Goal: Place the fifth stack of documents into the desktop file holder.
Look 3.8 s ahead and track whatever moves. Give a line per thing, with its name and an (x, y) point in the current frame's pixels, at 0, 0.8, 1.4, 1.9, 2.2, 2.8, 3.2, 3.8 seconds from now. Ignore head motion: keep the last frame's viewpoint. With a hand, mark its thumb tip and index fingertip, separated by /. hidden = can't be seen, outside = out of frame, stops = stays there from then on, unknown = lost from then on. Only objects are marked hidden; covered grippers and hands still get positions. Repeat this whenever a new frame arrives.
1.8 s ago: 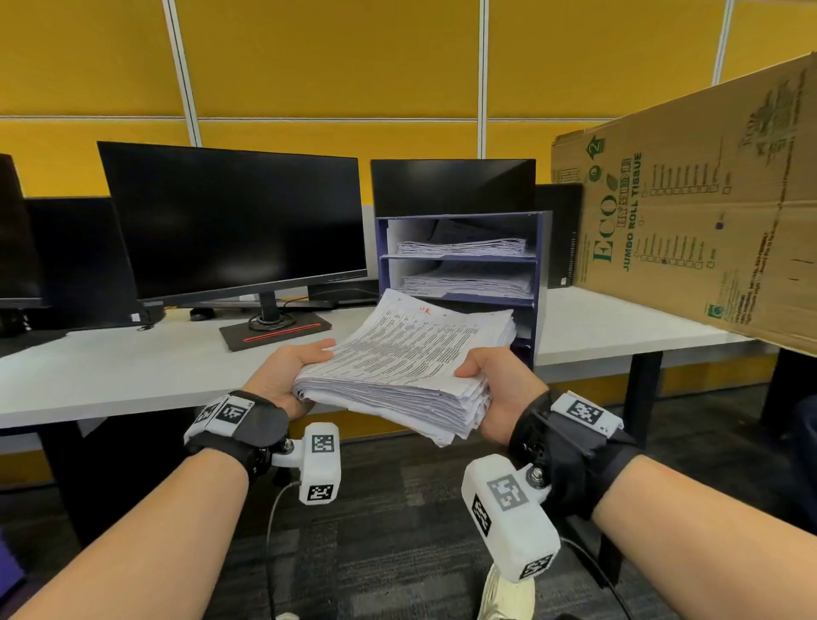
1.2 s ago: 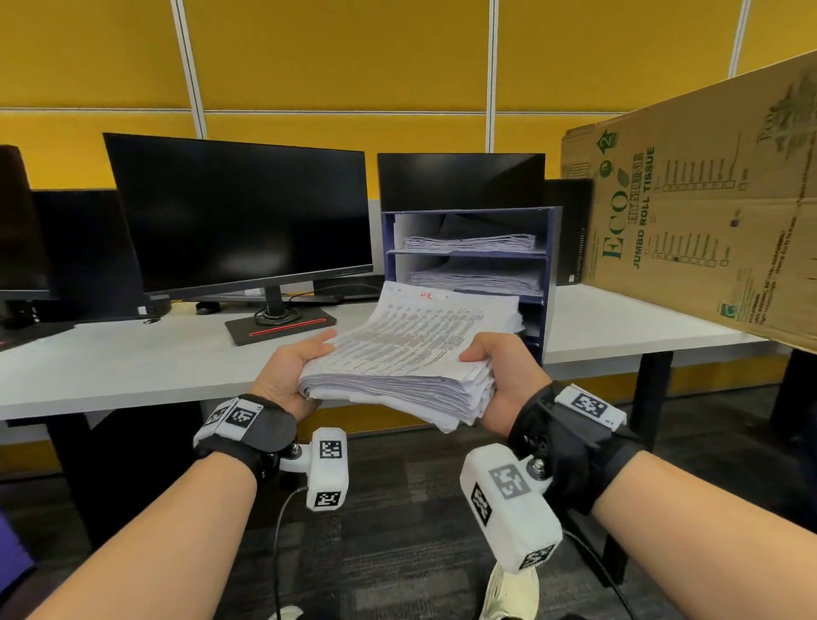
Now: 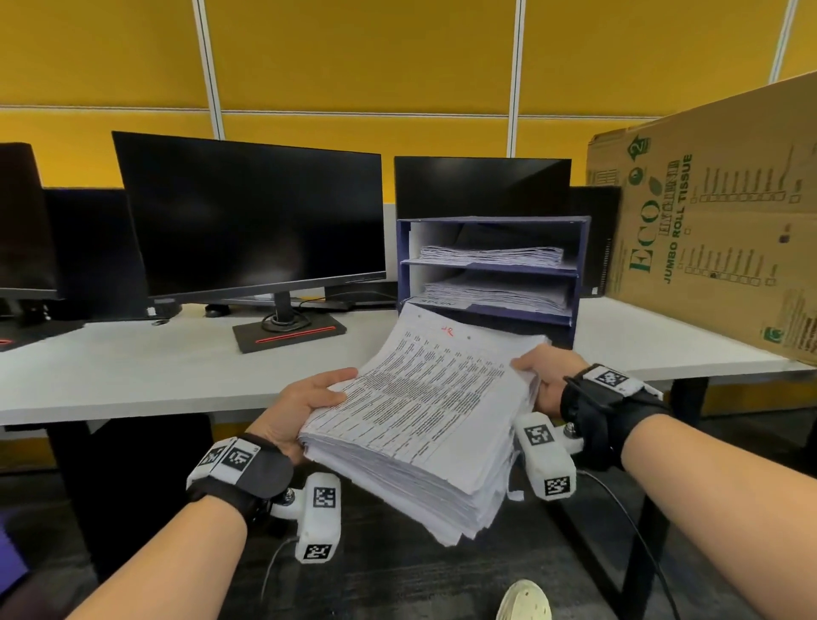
thick stack of printed documents: (421, 409) (444, 395) (469, 360) (476, 347) (481, 338) (470, 338) (475, 341) (451, 333)
left hand: (347, 400)/(362, 377) (363, 380)/(373, 359) (406, 354)/(407, 335) (411, 333)/(406, 347) (414, 321)/(411, 326) (408, 331)/(398, 328) (422, 340)/(421, 346) (441, 344)/(436, 346)
right hand: (509, 368)/(508, 366) (498, 365)/(489, 371) (516, 373)/(500, 381) (520, 367)/(521, 365) (521, 349)/(523, 347) (514, 338)/(520, 343) (525, 345)/(530, 343) (469, 361)/(487, 350)

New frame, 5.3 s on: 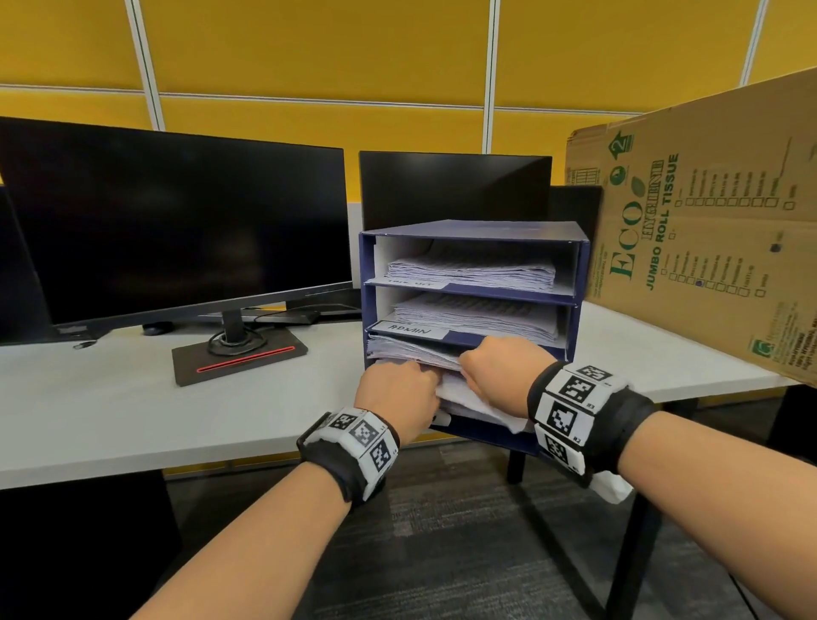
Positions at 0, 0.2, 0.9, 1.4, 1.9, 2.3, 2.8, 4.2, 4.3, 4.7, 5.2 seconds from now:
thick stack of printed documents: (437, 363) (439, 364) (439, 359) (441, 369) (448, 362) (445, 360) (442, 357) (442, 359) (441, 359) (442, 359) (453, 361)
left hand: (433, 386)/(430, 372) (421, 404)/(432, 388) (439, 388)/(440, 379) (378, 374)/(381, 359) (387, 357)/(396, 357) (379, 366)/(395, 357) (390, 381)/(404, 360) (383, 363)/(396, 355) (383, 374)/(396, 367) (383, 379)/(387, 356) (392, 363)/(403, 352)
right hand: (472, 365)/(480, 374) (479, 363)/(481, 374) (479, 373)/(483, 374) (488, 391)/(480, 390) (499, 376)/(490, 377) (501, 377)/(493, 382) (502, 377)/(491, 380) (500, 377)/(491, 382) (500, 379)/(491, 382) (502, 380)/(492, 384) (497, 391)/(506, 394)

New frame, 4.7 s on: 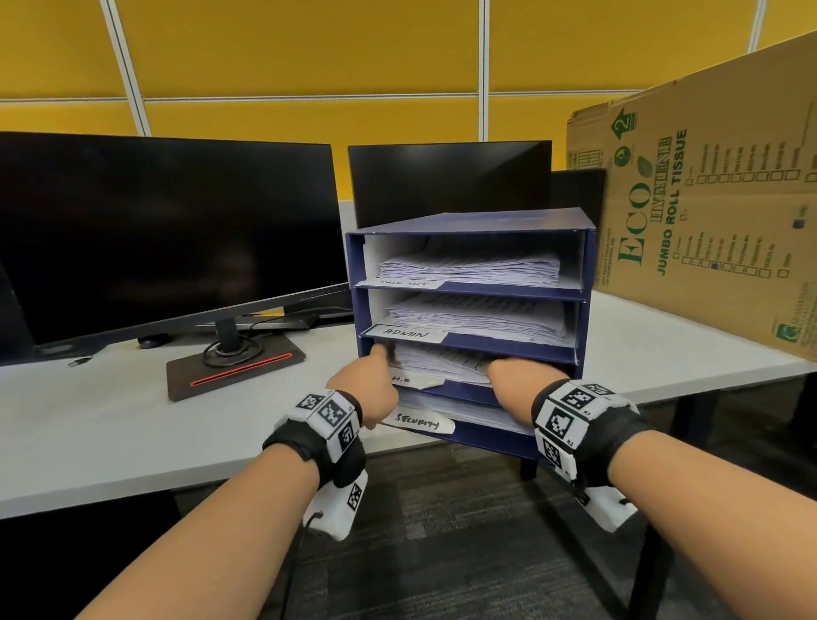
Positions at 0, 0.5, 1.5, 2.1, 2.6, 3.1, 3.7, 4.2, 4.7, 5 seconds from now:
thick stack of printed documents: (442, 363) (454, 365) (451, 365) (453, 366) (455, 370) (465, 370) (458, 370) stops
left hand: (380, 387)/(384, 361) (390, 369)/(401, 356) (383, 367)/(402, 351) (387, 370)/(405, 352) (351, 376)/(367, 359) (379, 389)/(380, 348) (365, 361)/(382, 348) (379, 350)/(376, 310) (382, 349)/(386, 319) (362, 311)/(373, 276)
right hand: (507, 383)/(497, 387) (502, 396)/(512, 400) (491, 402)/(516, 383) (499, 398)/(508, 397) (536, 407)/(534, 412) (525, 426)/(532, 398) (535, 401)/(531, 392) (511, 370)/(530, 350) (512, 370)/(533, 343) (534, 323)/(521, 294)

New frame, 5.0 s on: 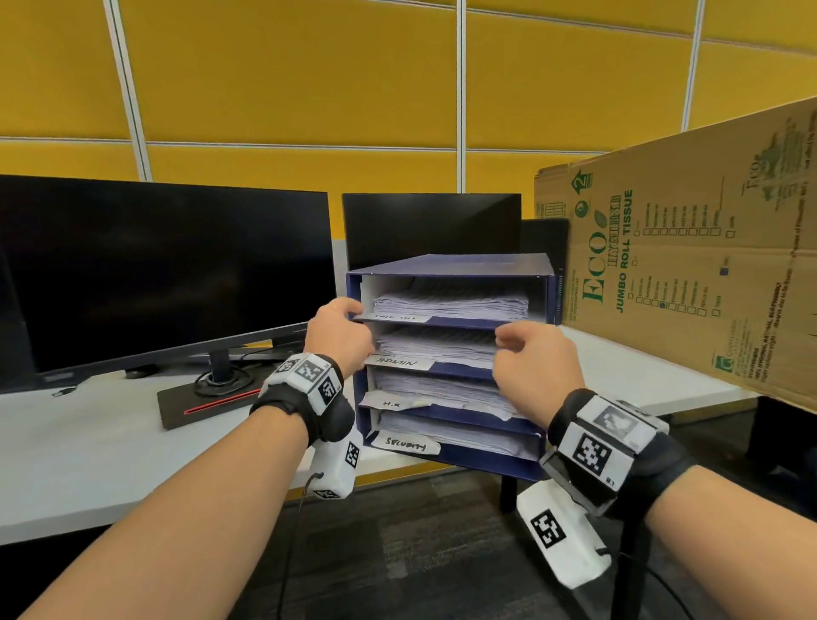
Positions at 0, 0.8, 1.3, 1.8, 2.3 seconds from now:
left hand: (359, 340)/(369, 310) (382, 335)/(367, 302) (380, 335)/(371, 300) (376, 335)/(375, 299) (345, 389)/(365, 382)
right hand: (508, 351)/(496, 327) (488, 336)/(499, 320) (483, 338)/(508, 296) (493, 341)/(499, 352) (504, 392)/(482, 380)

